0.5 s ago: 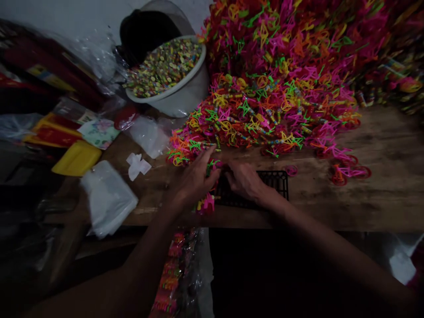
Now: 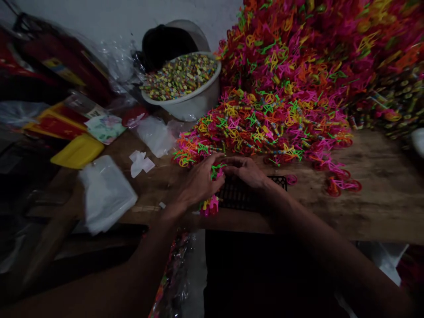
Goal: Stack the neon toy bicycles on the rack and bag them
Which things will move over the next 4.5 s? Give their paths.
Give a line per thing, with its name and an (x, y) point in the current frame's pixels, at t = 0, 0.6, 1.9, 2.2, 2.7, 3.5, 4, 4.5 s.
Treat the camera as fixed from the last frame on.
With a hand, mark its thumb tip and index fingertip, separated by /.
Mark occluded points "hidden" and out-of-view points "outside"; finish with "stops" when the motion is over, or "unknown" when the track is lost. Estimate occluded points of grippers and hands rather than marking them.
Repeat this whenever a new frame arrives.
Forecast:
yellow toy bicycle with green wheels: hidden hidden (247, 202) (231, 202) (237, 197) (233, 202) (227, 206) hidden
left hand: (222, 174)/(226, 154) (226, 169)/(229, 158) (222, 179)/(223, 157) (219, 179)/(222, 159) (218, 178)/(222, 159) (216, 178)/(219, 159) (216, 179)/(220, 159) (227, 191)/(217, 158)
right hand: (222, 169)/(222, 166) (249, 153)/(247, 152) (249, 203)/(245, 205) (234, 201)/(231, 205) (235, 197)/(234, 201) (233, 202)/(233, 207) (230, 204)/(231, 210) (231, 206)/(227, 207)

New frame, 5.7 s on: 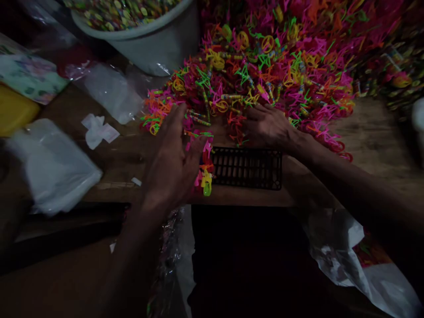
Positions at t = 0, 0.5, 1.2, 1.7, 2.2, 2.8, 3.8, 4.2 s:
orange toy bicycle with red wheels: (237, 131) (250, 132) (228, 139) (217, 147) (211, 148) (211, 154) hidden hidden
coral toy bicycle with green wheels: hidden hidden hidden hidden (225, 130) (228, 131) (238, 174) (224, 178)
right hand: (242, 141)/(245, 133) (259, 138)/(256, 134) (223, 141)/(222, 147) (220, 150)/(213, 149) (216, 150)/(213, 150) (227, 143)/(223, 142) (233, 177)/(228, 179) (220, 178)/(222, 187)

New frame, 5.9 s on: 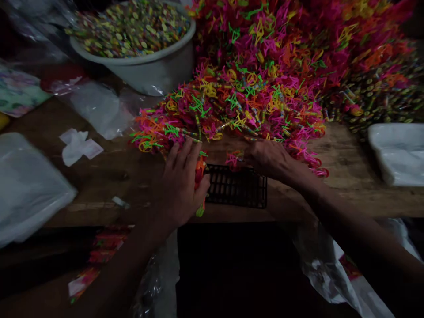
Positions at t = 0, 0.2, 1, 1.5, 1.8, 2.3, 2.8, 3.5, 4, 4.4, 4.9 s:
pink toy bicycle with yellow handlebars: (235, 159) (234, 164) (223, 167) (209, 170) (219, 165) (211, 171) (210, 171) (208, 172) (208, 172) (208, 172) hidden
left hand: (206, 173)/(201, 143) (211, 175)/(199, 145) (201, 159)/(212, 154) (201, 155)/(211, 155) (201, 157)/(211, 153) (202, 158)/(211, 155) (207, 160)/(208, 145) (195, 156)/(207, 146) (201, 155)/(212, 144) (200, 157)/(207, 147) (211, 163)/(220, 148)
right hand: (252, 153)/(251, 157) (249, 170)/(247, 172) (223, 173)/(218, 177) (215, 172)/(208, 172) (221, 170)/(215, 172) (215, 174)/(206, 175) (221, 147)/(208, 153) (223, 131)/(233, 135) (264, 156)/(252, 145) (221, 160)/(210, 156) (215, 156)/(208, 161)

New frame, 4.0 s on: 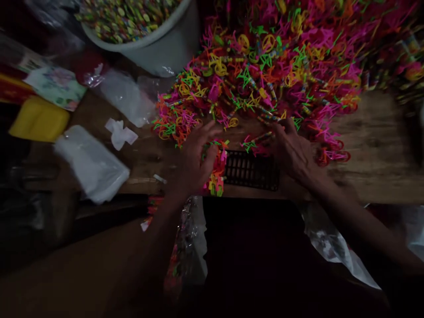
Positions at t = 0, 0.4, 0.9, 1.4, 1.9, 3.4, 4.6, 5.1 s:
pink toy bicycle with magenta wheels: (255, 145) hidden hidden hidden (271, 119) (229, 180) (226, 183) (226, 183)
green toy bicycle with magenta wheels: hidden hidden hidden hidden hidden hidden (261, 140) (231, 146)
left hand: (215, 143)/(223, 131) (213, 143)/(220, 132) (224, 149)/(232, 134) (224, 147)/(231, 140) (222, 143)/(228, 138) (221, 140)/(230, 138) (222, 143)/(221, 122) (222, 138)/(231, 143)
right hand: (276, 140)/(265, 128) (233, 144)/(223, 141) (227, 140)/(221, 145) unknown

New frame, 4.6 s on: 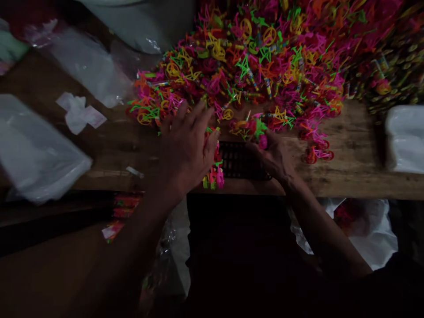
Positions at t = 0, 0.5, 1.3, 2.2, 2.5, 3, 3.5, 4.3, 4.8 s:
green toy bicycle with magenta wheels: (260, 133) (227, 136) (236, 141) (228, 138) (220, 148) (220, 154) stops
yellow toy bicycle with magenta wheels: hidden hidden hidden hidden hidden hidden hidden (260, 111) (248, 172)
left hand: (219, 132)/(218, 110) (218, 128)/(225, 136) unknown
right hand: (246, 143)/(253, 144) (226, 142)/(225, 148) (228, 142)/(225, 146) (225, 146)/(223, 148) (223, 149)/(220, 153) (243, 110)/(245, 115) (251, 111)/(256, 110) (263, 125)/(267, 124) (242, 173)/(241, 175)

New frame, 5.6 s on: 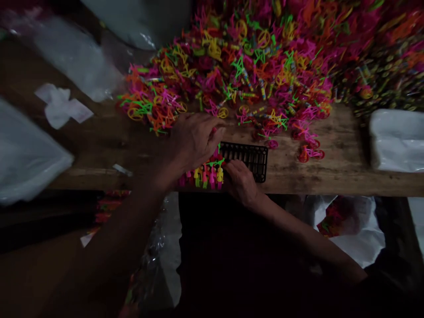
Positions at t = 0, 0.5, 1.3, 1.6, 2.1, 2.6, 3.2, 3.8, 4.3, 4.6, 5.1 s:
yellow toy bicycle with magenta wheels: (220, 175) (209, 175) stops
pink toy bicycle with yellow wheels: hidden hidden (234, 146) (237, 144) (245, 137) (235, 144) (216, 148) hidden hidden hidden hidden
neon pink toy bicycle: hidden hidden hidden hidden hidden hidden hidden hidden hidden (243, 112) (250, 128)
left hand: (223, 126)/(227, 126) (211, 164)/(209, 118) (209, 164)/(202, 119) (216, 161)/(203, 117) (216, 156)/(215, 114) (210, 129)/(219, 123) (211, 125)/(220, 125) (216, 134)/(222, 136) (216, 133)/(221, 137) (217, 132)/(223, 135) (218, 129)/(223, 132)
right hand: (223, 175)/(218, 176) (244, 135)/(240, 139) (235, 142)/(236, 148) (249, 132)/(245, 133) (248, 141)/(250, 143) (231, 149)/(227, 150) (219, 147)/(215, 153) (233, 114)/(227, 116) (234, 95)/(232, 97) (256, 114)/(254, 113) (264, 142)/(257, 135)

